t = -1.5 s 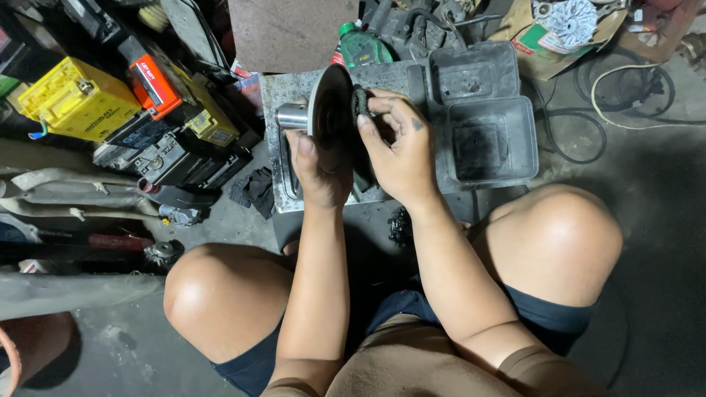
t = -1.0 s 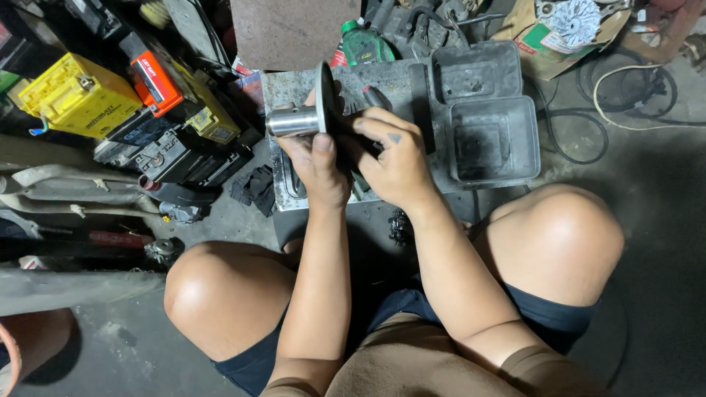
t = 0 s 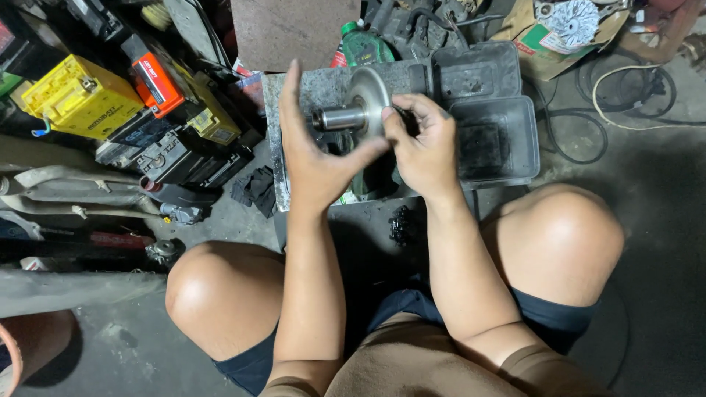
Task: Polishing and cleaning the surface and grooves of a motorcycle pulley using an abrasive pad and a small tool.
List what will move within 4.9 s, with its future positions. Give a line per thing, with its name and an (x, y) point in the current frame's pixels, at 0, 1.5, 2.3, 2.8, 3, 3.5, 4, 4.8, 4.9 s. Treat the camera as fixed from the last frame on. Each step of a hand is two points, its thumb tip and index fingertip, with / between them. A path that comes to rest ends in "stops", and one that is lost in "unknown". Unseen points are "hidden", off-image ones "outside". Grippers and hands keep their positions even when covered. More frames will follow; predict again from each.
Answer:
metal pulley with shaft: (364, 112) (354, 144) (360, 156) (366, 163) (354, 154) (347, 151) (368, 164) (365, 163) (371, 169)
dark green abrasive pad: (381, 171) (396, 166) (372, 138) (384, 137) (391, 146) (387, 168) (395, 134) (392, 154) (377, 147)
left hand: (386, 140)/(294, 68) (385, 192)/(335, 82) (385, 205)/(351, 87) (389, 210)/(356, 92) (382, 201)/(338, 86) (380, 199)/(330, 87) (396, 209)/(359, 95) (387, 204)/(352, 97) (394, 208)/(361, 96)
right hand: (390, 116)/(390, 103) (386, 165)/(378, 158) (370, 146)/(360, 134) (370, 136)/(369, 125) (376, 144)/(370, 134) (372, 178)/(367, 169) (379, 135)/(378, 126) (370, 162)/(363, 150) (370, 146)/(365, 135)

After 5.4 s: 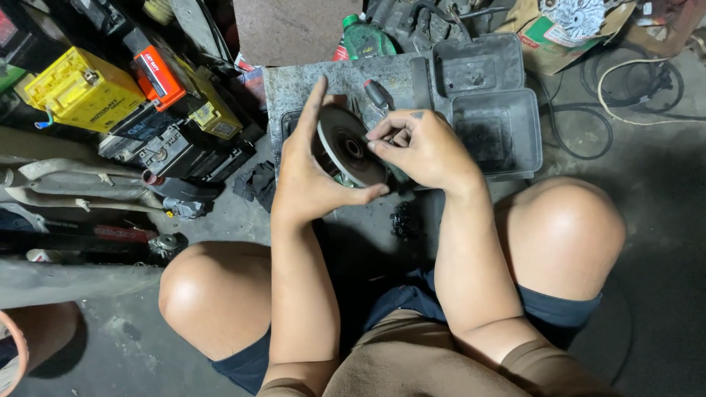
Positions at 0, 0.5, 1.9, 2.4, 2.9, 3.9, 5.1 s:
metal pulley with shaft: (349, 148) (331, 130) (367, 88) (367, 96) (348, 149) (345, 140) (335, 138)
dark green abrasive pad: (395, 165) (377, 156) (396, 141) (400, 146) (401, 159) (368, 110) (364, 105)
left hand: (378, 193)/(325, 81) (375, 165)/(285, 70) (399, 175)/(380, 162) (328, 130)/(315, 87) (294, 149)/(350, 94) (318, 150)/(338, 90) (303, 148)/(329, 106)
right hand: (377, 151)/(373, 143) (396, 156)/(367, 150) (410, 110)/(421, 88) (413, 113)/(413, 86) (377, 138)/(382, 119) (366, 122)/(374, 93) (357, 122)/(359, 108)

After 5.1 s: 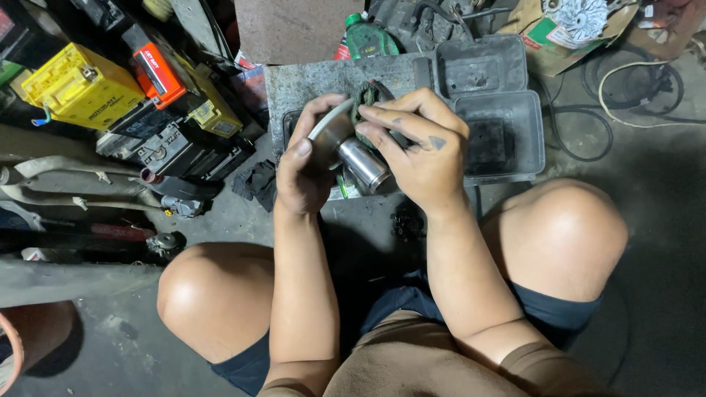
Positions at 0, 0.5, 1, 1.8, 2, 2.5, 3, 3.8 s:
metal pulley with shaft: (338, 138) (325, 123) (303, 109) (340, 114) (329, 116) (290, 117) (325, 122) (291, 131)
dark green abrasive pad: (367, 105) (363, 93) (337, 144) (354, 125) (345, 146) (369, 147) (382, 131) (377, 133)
left hand: (306, 148)/(332, 105) (276, 135)/(315, 97) (265, 141)/(305, 89) (364, 161)/(333, 80) (349, 171)/(312, 73) (310, 155)/(257, 69) (350, 162)/(301, 74) (247, 165)/(276, 70)
right hand: (361, 122)/(363, 108) (364, 119)/(364, 80) (335, 151)/(338, 128) (355, 147)/(351, 127) (350, 157)/(341, 142) (373, 126)/(368, 109) (381, 112)/(379, 86) (391, 124)/(386, 103)

